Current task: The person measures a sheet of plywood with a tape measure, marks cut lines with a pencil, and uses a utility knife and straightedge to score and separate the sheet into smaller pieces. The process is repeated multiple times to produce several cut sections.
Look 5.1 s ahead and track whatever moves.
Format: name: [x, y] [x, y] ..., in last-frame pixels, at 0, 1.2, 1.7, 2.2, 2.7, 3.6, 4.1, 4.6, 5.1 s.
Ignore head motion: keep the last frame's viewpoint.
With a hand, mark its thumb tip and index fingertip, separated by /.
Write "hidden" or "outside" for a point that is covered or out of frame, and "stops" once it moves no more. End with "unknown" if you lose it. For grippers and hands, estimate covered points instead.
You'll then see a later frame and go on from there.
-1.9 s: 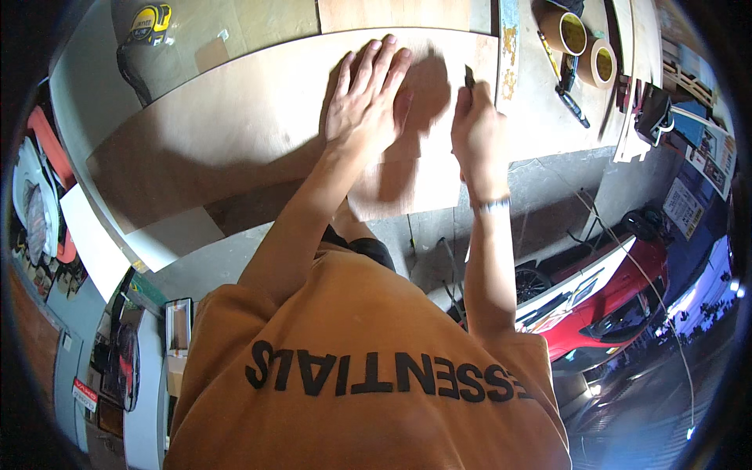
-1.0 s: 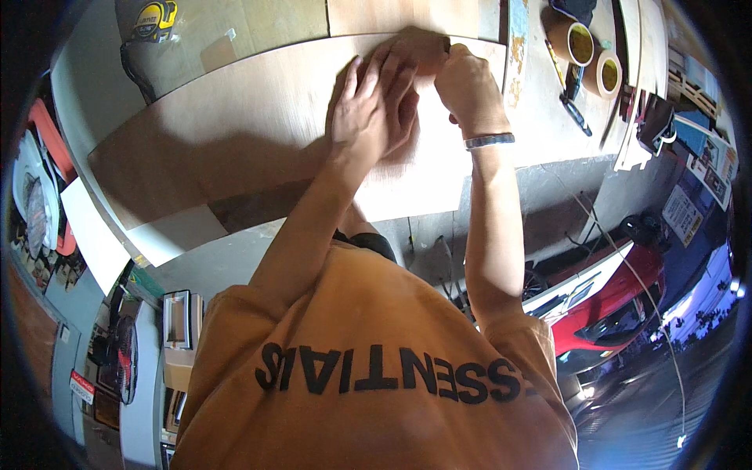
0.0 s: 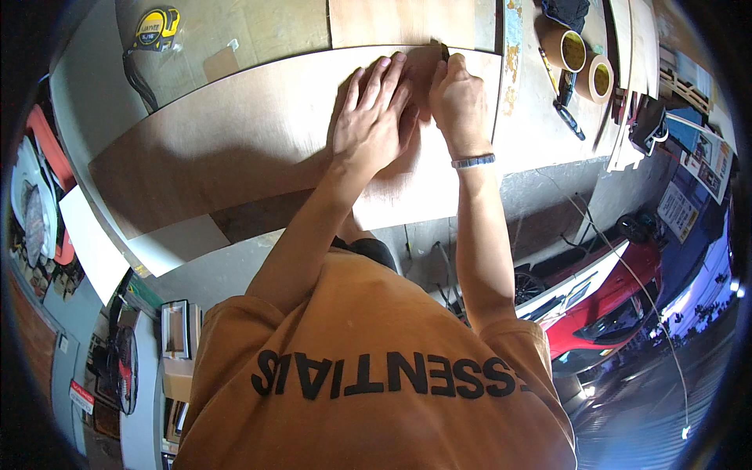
long plywood sheet: [300, 122] [274, 129] [275, 131] [210, 191] [287, 163] [299, 156] [299, 147] [278, 156] [284, 139]
yellow utility knife: [447, 59] [445, 179] [382, 127] [403, 133] [474, 169] [432, 81] [427, 73] [429, 192] [447, 187]
left hand: [414, 109]/[402, 82] [352, 118]/[349, 84] [136, 190]/[123, 195] [50, 319]/[59, 323] [67, 300]/[80, 304] [390, 160]/[388, 125] [398, 154]/[400, 116] [397, 156]/[398, 116] [262, 97]/[251, 83]
right hand: [442, 61]/[446, 72] [432, 179]/[441, 183] [356, 136]/[399, 93] [366, 142]/[406, 96] [459, 149]/[449, 164] [427, 90]/[434, 81] [426, 88]/[430, 78] [426, 197]/[432, 193] [453, 153]/[449, 163]

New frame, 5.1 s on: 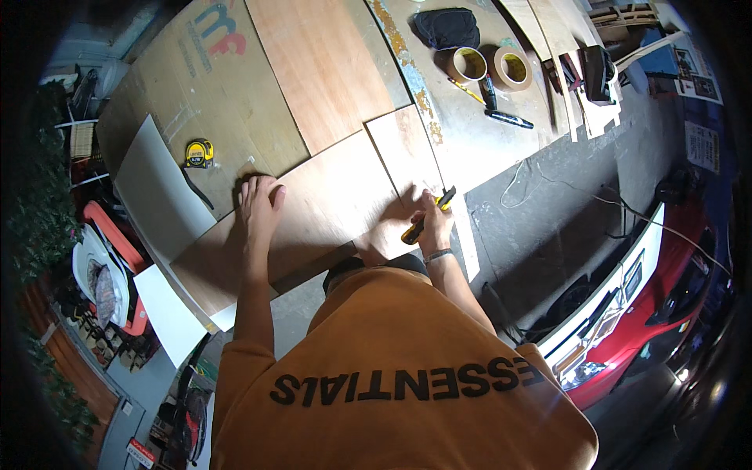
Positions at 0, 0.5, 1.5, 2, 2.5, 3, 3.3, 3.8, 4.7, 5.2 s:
long plywood sheet: [300, 211] [307, 213] [331, 204] [323, 207] stops
small plywood offcut: [405, 153] [413, 161] [455, 127] stops
yellow utility knife: [428, 216] [448, 227] [509, 99] stops
yellow and black tape measure: [199, 154] [199, 154] [199, 154] [199, 157] [215, 164] [281, 217] [236, 220] [240, 219] stops
yellow pencil: [466, 90] [466, 90] [466, 90] [465, 90] [465, 154] [395, 177] [433, 131] [383, 158] stops
left hand: [281, 188]/[272, 181] [289, 176]/[280, 177] [313, 160]/[303, 158] [214, 163]/[181, 159] [232, 156]/[213, 156] [296, 209]/[261, 220] [249, 206]/[216, 224] [257, 205]/[226, 219] stops
right hand: [425, 189]/[426, 198] [448, 199]/[445, 201] [510, 108]/[519, 92] [478, 96]/[476, 93] [451, 133]/[440, 130] [376, 189]/[370, 179] [423, 131]/[420, 125] [382, 147]/[379, 139] [374, 153]/[367, 156] [376, 153]/[368, 157]

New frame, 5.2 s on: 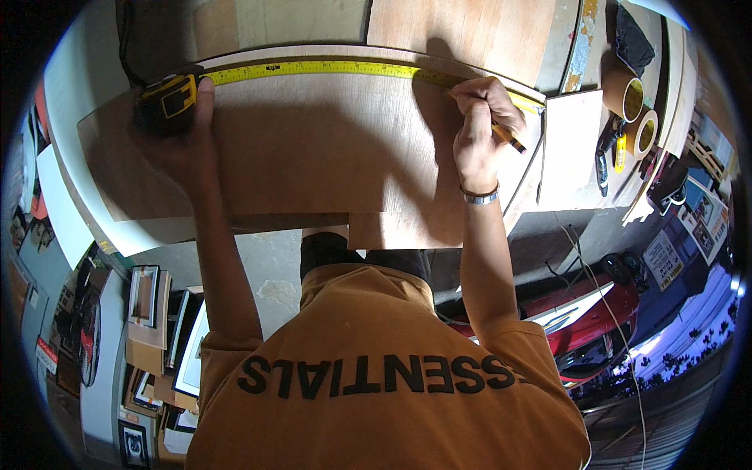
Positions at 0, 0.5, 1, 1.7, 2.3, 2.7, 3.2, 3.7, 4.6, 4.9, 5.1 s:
long plywood sheet: [323, 135] [323, 135] [323, 135] [323, 135] [323, 135] [323, 135] [323, 135] [323, 135] [367, 121] [366, 120] [357, 124]
yellow utility knife: [620, 152] [620, 152] [620, 152] [620, 152] [620, 152] [620, 152] [620, 152] [619, 147] [624, 166] [511, 243] [480, 231]
yellow and black tape measure: [169, 102] [168, 104] [170, 100] [180, 176] [182, 179] [182, 180] [183, 173] [133, 109] outside stops
yellow pencil: [498, 129] [497, 128] [532, 150] [459, 213] [458, 213] [459, 214] [557, 210] [610, 139] stops
long rusty metal straightedge: [575, 70] [575, 70] [575, 70] [575, 70] [575, 70] [575, 70] [575, 70] [575, 70] [575, 70] [575, 70] [566, 88]
left hand: [215, 81]/[145, 98] [215, 80]/[151, 96] [211, 86]/[153, 93] [213, 157]/[156, 161] [214, 162]/[156, 168] [217, 160]/[156, 167] [213, 160]/[159, 165] [168, 96]/[116, 101] [283, 49]/[280, 21] [287, 49]/[274, 36] [285, 46]/[268, 43]
right hand: [471, 100]/[452, 96] [469, 98]/[452, 97] [531, 127]/[527, 114] [436, 182]/[430, 180] [432, 181]/[424, 178] [432, 181]/[429, 182] [550, 181]/[543, 163] [612, 160]/[617, 159] [610, 179]/[627, 170] [513, 240]/[522, 229] [475, 234]/[500, 223]

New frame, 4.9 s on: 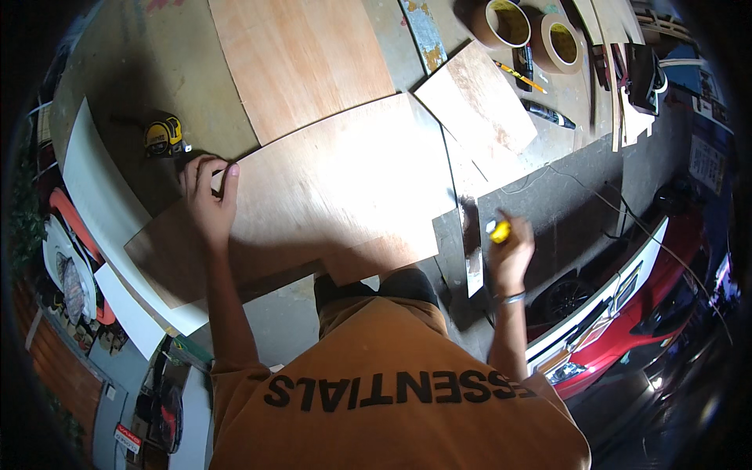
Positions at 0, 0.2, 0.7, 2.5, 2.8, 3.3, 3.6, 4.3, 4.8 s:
long plywood sheet: [305, 188] [304, 191] [281, 190] [286, 188] [287, 185] [294, 181] [281, 186] [294, 189] [294, 190]
yellow utility knife: [499, 230] [464, 232] [437, 272] [364, 297] [365, 294] [442, 274] [417, 252] [385, 173] [341, 134]
long rusty metal straightedge: [432, 56] [436, 67] [404, 126] [315, 159] [316, 157] [323, 155] [326, 138] [328, 119] [320, 112]
left hand: [233, 166]/[222, 162] [233, 164]/[222, 166] [246, 158]/[231, 149] [334, 215]/[307, 143] [334, 210]/[311, 142] [337, 211]/[311, 140] [345, 210]/[315, 140] [332, 189]/[323, 138] [353, 207]/[326, 137]
right hand: [504, 226]/[506, 212] [465, 237]/[481, 217] [425, 267]/[440, 254] [364, 295]/[380, 275] [366, 292]/[380, 272] [422, 292]/[434, 270] [408, 262]/[421, 231] [377, 176]/[380, 153] [344, 142]/[349, 120]

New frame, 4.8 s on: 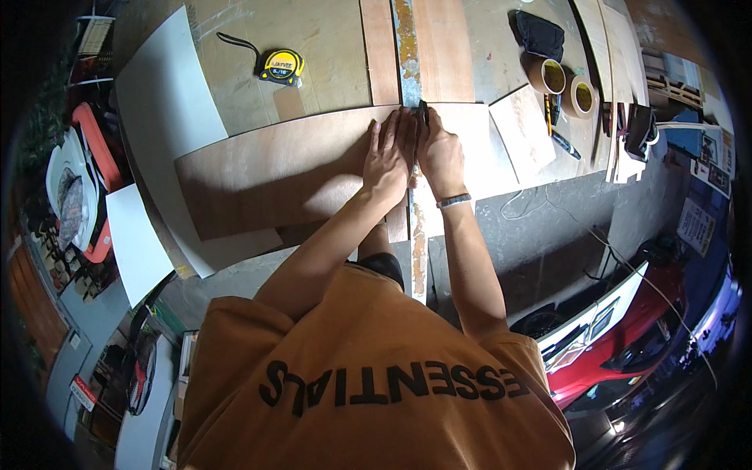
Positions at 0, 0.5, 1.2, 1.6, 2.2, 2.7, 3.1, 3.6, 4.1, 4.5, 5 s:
long plywood sheet: [335, 167] [334, 167] [332, 167] [332, 166] [333, 165] [330, 164] [339, 166] [352, 162] [355, 147] stops
yellow utility knife: [424, 120] [425, 154] [430, 116] [425, 127] [449, 178] [423, 129] [429, 227] [422, 259] [481, 235] [526, 201] [527, 154]
long rusty metal straightedge: [411, 100] [414, 108] [413, 106] [413, 107] [412, 105] [412, 104] [414, 118] [405, 115] [477, 119] [483, 113] [483, 113]
left hand: [412, 180]/[411, 119] [405, 162]/[413, 116] [410, 179]/[409, 121] [411, 175]/[412, 119] [408, 179]/[410, 119] [405, 171]/[411, 116] [413, 179]/[411, 117] [346, 119]/[330, 106] [353, 101]/[335, 95] stops
right hand: [425, 126]/[430, 112] [427, 165]/[431, 146] [433, 126]/[440, 109] [425, 136]/[430, 121] [443, 187]/[452, 166] [424, 141]/[429, 126] [432, 237]/[438, 218] [406, 254]/[425, 252] [469, 229]/[483, 230] [517, 191]/[529, 185] [517, 146]/[532, 138]

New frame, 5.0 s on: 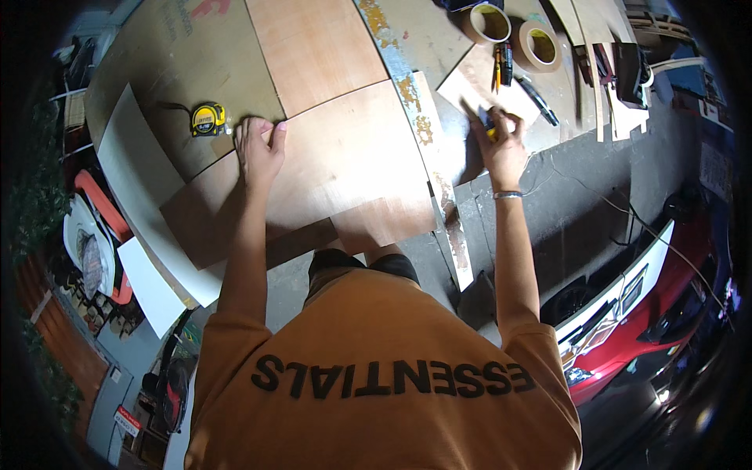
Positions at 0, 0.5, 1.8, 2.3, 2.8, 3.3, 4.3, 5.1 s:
long plywood sheet: [305, 167] [294, 176] [285, 182] stops
small plywood offcut: [482, 89] [499, 95] stops
yellow utility knife: [491, 129] [453, 179] [368, 102] [371, 101] [401, 211] [368, 99] [387, 123] [379, 112]
left hand: [282, 124]/[268, 128] [325, 140]/[308, 121] [353, 161]/[340, 137] [349, 154]/[340, 122] [351, 147]/[340, 116] [353, 153]/[343, 132] [352, 152]/[342, 120] [353, 150]/[341, 124]
right hand: [477, 123]/[494, 109] [453, 173]/[453, 154] [365, 111]/[376, 109] [372, 113]/[378, 119] [403, 218]/[411, 225] [364, 102]/[376, 110] [377, 112]/[384, 120] [374, 114]/[388, 121]

